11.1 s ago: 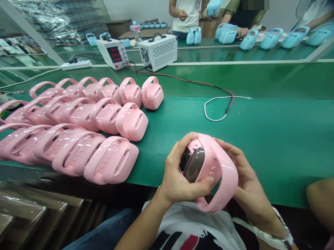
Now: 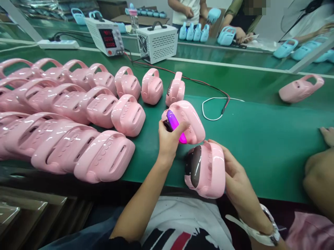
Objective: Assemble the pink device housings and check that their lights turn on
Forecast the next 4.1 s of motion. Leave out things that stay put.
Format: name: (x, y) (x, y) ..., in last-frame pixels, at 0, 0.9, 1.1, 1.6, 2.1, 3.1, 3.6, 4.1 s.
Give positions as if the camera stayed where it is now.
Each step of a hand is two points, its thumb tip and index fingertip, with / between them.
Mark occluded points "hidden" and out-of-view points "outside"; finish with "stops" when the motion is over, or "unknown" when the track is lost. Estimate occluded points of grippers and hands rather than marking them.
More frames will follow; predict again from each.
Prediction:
pink device housing with handle: (206, 169) (204, 175) (204, 175) (204, 174) (204, 174) (192, 159) stops
pink device housing with handle: (184, 123) (179, 124) (179, 124) (178, 124) (178, 124) (210, 84) (260, 73) (263, 75)
left hand: (188, 120)/(173, 116) (181, 121)/(170, 119) (180, 121)/(170, 120) (181, 121)/(170, 120) (181, 120)/(169, 120) (191, 87)/(179, 96) unknown
right hand: (209, 160)/(209, 143) (197, 162)/(193, 143) (197, 162)/(193, 142) (198, 162)/(194, 144) (198, 161)/(194, 143) (221, 71)/(214, 87) (254, 63)/(258, 59) (206, 93)/(203, 97)

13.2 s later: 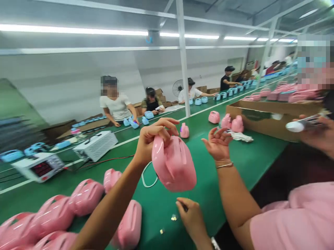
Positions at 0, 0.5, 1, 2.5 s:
pink device housing with handle: (174, 163) (144, 197) (148, 196) (193, 141)
left hand: (178, 139)/(166, 150) (152, 159)/(139, 177) (151, 166)/(138, 184) (194, 135)/(191, 134)

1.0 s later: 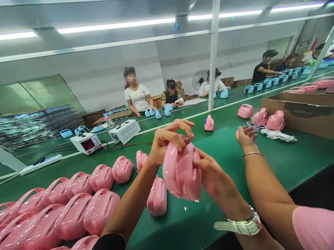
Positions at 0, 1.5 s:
pink device housing with handle: (182, 170) (217, 133)
left hand: (193, 142)/(180, 156) (219, 128)/(215, 126)
right hand: (218, 140)/(213, 139) (263, 118)/(252, 123)

